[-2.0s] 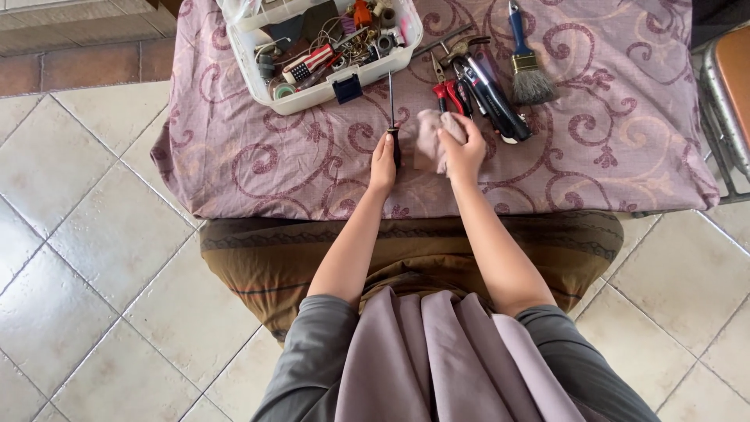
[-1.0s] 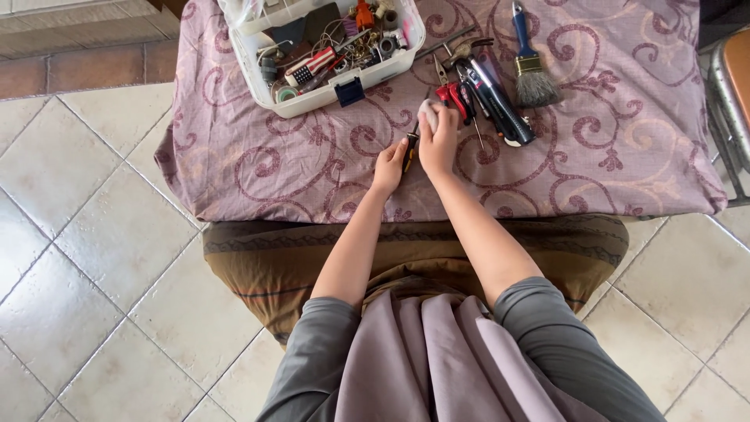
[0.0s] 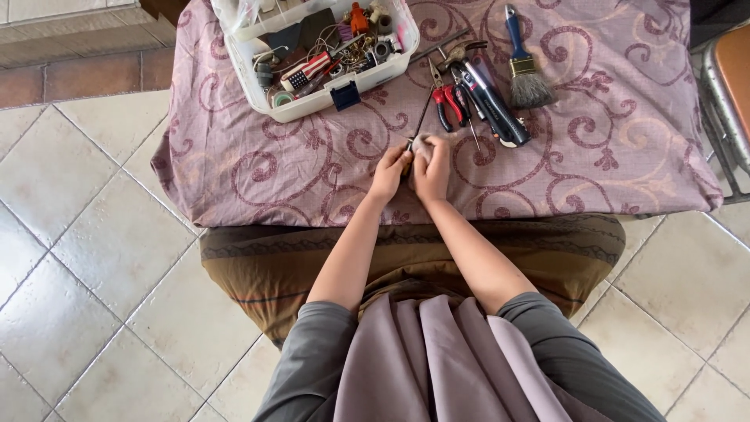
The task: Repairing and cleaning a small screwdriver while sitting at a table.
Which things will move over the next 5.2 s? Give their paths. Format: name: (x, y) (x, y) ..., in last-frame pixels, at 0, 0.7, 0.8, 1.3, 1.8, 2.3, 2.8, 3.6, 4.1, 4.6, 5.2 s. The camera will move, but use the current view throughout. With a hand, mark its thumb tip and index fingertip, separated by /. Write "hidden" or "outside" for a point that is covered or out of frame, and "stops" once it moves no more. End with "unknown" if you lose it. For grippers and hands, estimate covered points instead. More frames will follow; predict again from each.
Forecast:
black-handled screwdriver: (415, 137) (407, 139) (398, 135) (411, 138) (405, 136) (381, 136) (412, 138) (399, 150) stops
small pale pink cloth: (422, 148) (418, 144) (408, 151) (419, 144) (410, 155) (398, 165) (414, 153) (409, 153) (419, 147) (419, 149) (414, 153)
left hand: (403, 151)/(407, 141) (405, 151)/(410, 145) (397, 147)/(403, 141) (406, 150)/(409, 142) (397, 146)/(404, 145) (373, 141)/(385, 140) (404, 152)/(406, 142) (386, 163)/(392, 144) (388, 159)/(394, 141) (396, 158)/(393, 143) (387, 159)/(398, 141)
right hand: (414, 150)/(421, 141) (419, 151)/(424, 134) (410, 152)/(413, 141) (418, 147)/(427, 132) (402, 160)/(408, 146) (396, 172)/(399, 160) (412, 153)/(418, 145) (409, 163)/(405, 146) (420, 153)/(420, 133) (419, 154)/(419, 134) (421, 152)/(417, 141)

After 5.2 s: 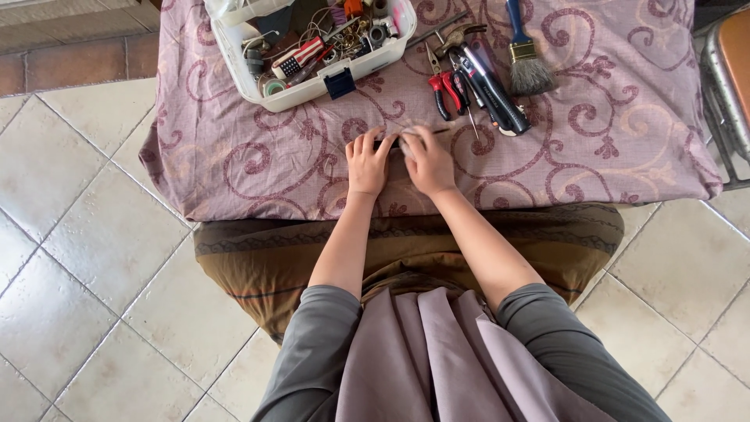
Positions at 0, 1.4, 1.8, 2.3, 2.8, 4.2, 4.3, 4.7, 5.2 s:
black-handled screwdriver: (395, 142) (394, 142) (394, 142) (392, 144) (395, 143) (406, 124) (399, 115) (403, 122) (396, 118)
small pale pink cloth: (408, 143) (405, 146) (406, 145) (403, 148) (407, 147) (421, 130) (409, 134) (416, 138) (405, 150)
left hand: (380, 148)/(392, 130) (385, 150)/(390, 135) (383, 150)/(389, 137) (394, 155)/(385, 138) (385, 152)/(392, 134) (403, 134)/(403, 123) (399, 132)/(402, 125) (399, 133)/(403, 125) (386, 127)/(399, 122)
right hand: (416, 142)/(411, 131) (407, 148)/(402, 134) (412, 147)/(405, 131) (405, 155)/(399, 138) (407, 152)/(407, 136) (421, 125)/(432, 110) (409, 134)/(420, 126) (412, 137)/(417, 128) (402, 155)/(404, 141)

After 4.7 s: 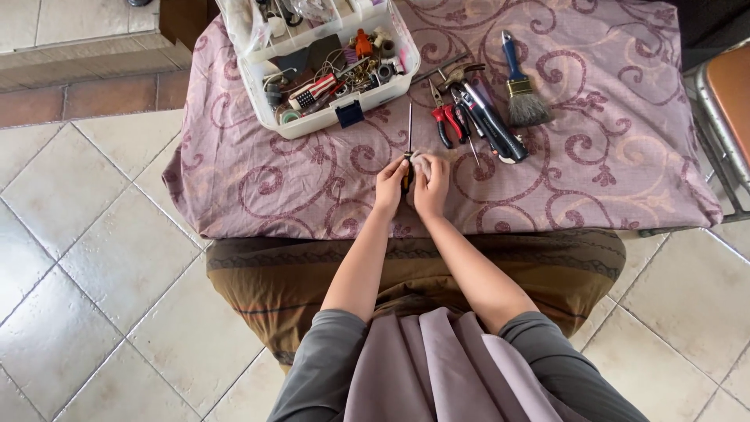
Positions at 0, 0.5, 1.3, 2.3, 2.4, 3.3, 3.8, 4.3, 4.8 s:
small pale pink cloth: (421, 165) (410, 176) (423, 165) (409, 182) (409, 183) (417, 170) (410, 182) (420, 172) (425, 167)
right hand: (417, 164)/(421, 157) (407, 180)/(409, 168) (415, 168)/(423, 157) (408, 183)/(412, 174) (406, 185)/(410, 179) (410, 173)/(416, 166) (404, 184)/(411, 179) (416, 169)/(420, 161) (420, 166)/(424, 156)

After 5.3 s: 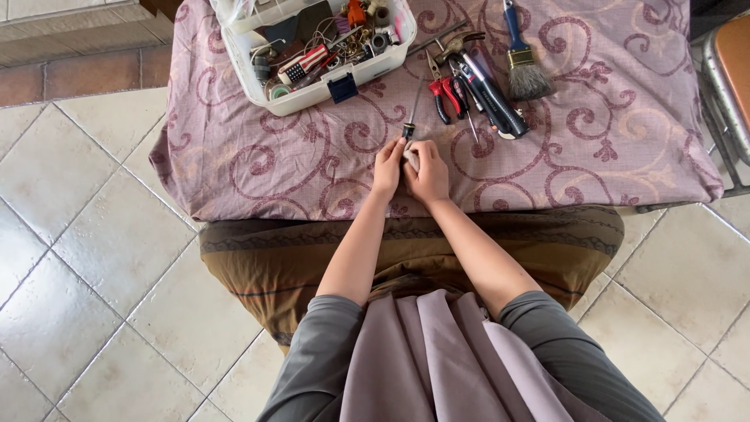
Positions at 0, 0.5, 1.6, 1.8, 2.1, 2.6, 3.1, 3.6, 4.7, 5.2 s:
black-handled screwdriver: (409, 124) (413, 139) (402, 143) (404, 141) (407, 143) (401, 145) stops
small pale pink cloth: (411, 157) (425, 151) (414, 144) (430, 131) (425, 138) (414, 143) (412, 143) (424, 140) (417, 143) (412, 147)
left hand: (399, 138)/(409, 136) (406, 149)/(404, 141) (385, 157)/(394, 135) (385, 152)/(393, 136) (394, 153)/(392, 134) (391, 153)/(391, 137) (389, 154)/(391, 139) (397, 154)/(391, 142) (384, 155)/(387, 138) (396, 151)/(392, 141)
right hand: (404, 162)/(410, 150) (421, 145)/(427, 137) (417, 151)/(409, 134) (427, 145)/(429, 123) (424, 144)/(424, 129) (412, 156)/(406, 133) (410, 159)/(404, 134) (421, 143)/(422, 128) (420, 145)/(414, 127) (411, 154)/(406, 137)

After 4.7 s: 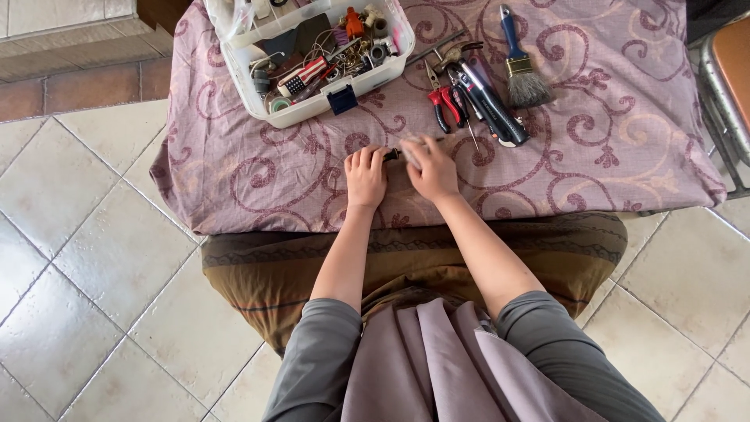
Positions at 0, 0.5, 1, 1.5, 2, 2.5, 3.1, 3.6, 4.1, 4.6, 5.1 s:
black-handled screwdriver: (395, 154) (394, 155) (396, 160) (398, 155) (398, 152) (399, 156) (402, 157) (398, 155) (399, 154) (398, 135) (413, 138)
small pale pink cloth: (411, 152) (407, 156) (409, 159) (409, 155) (409, 151) (411, 152) (415, 152) (407, 153) (454, 138) (408, 140) (423, 145)
left hand: (378, 164)/(382, 147) (390, 160)/(387, 151) (394, 168)/(388, 151) (386, 166)/(392, 148) (384, 165)/(393, 145) (395, 164)/(395, 142) (393, 164)/(391, 150) (393, 162)/(390, 150) (395, 161)/(388, 151) (397, 141)/(405, 139) (405, 147)/(414, 143)
right hand: (414, 153)/(408, 136) (405, 163)/(400, 147) (407, 166)/(404, 152) (408, 164)/(404, 147) (409, 162)/(403, 146) (409, 157)/(406, 145) (412, 155)/(414, 146) (408, 164)/(403, 146) (448, 140)/(449, 122) (412, 130)/(415, 123) (417, 144)/(426, 136)

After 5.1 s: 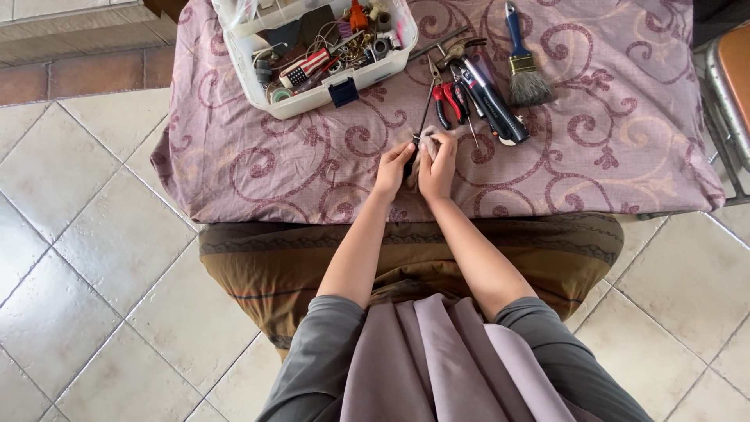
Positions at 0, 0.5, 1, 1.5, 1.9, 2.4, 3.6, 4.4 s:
black-handled screwdriver: (417, 136) (404, 127) (403, 128) (405, 128) (412, 129) (398, 123) stops
small pale pink cloth: (428, 143) (412, 158) (416, 155) (416, 152) (419, 149) (407, 150) (416, 149) (411, 146)
left hand: (410, 145)/(418, 141) (398, 139)/(404, 132) (399, 139)/(409, 137) (402, 142)/(407, 136) (405, 142)/(409, 134) (392, 138)/(399, 133) (402, 140)/(408, 135) (395, 136)/(403, 128)
right hand: (422, 142)/(431, 134) (405, 160)/(410, 148) (411, 154)/(414, 151) (413, 150)/(417, 140) (411, 150)/(416, 144) (404, 156)/(406, 144) (412, 146)/(419, 138) (407, 150)/(412, 138)

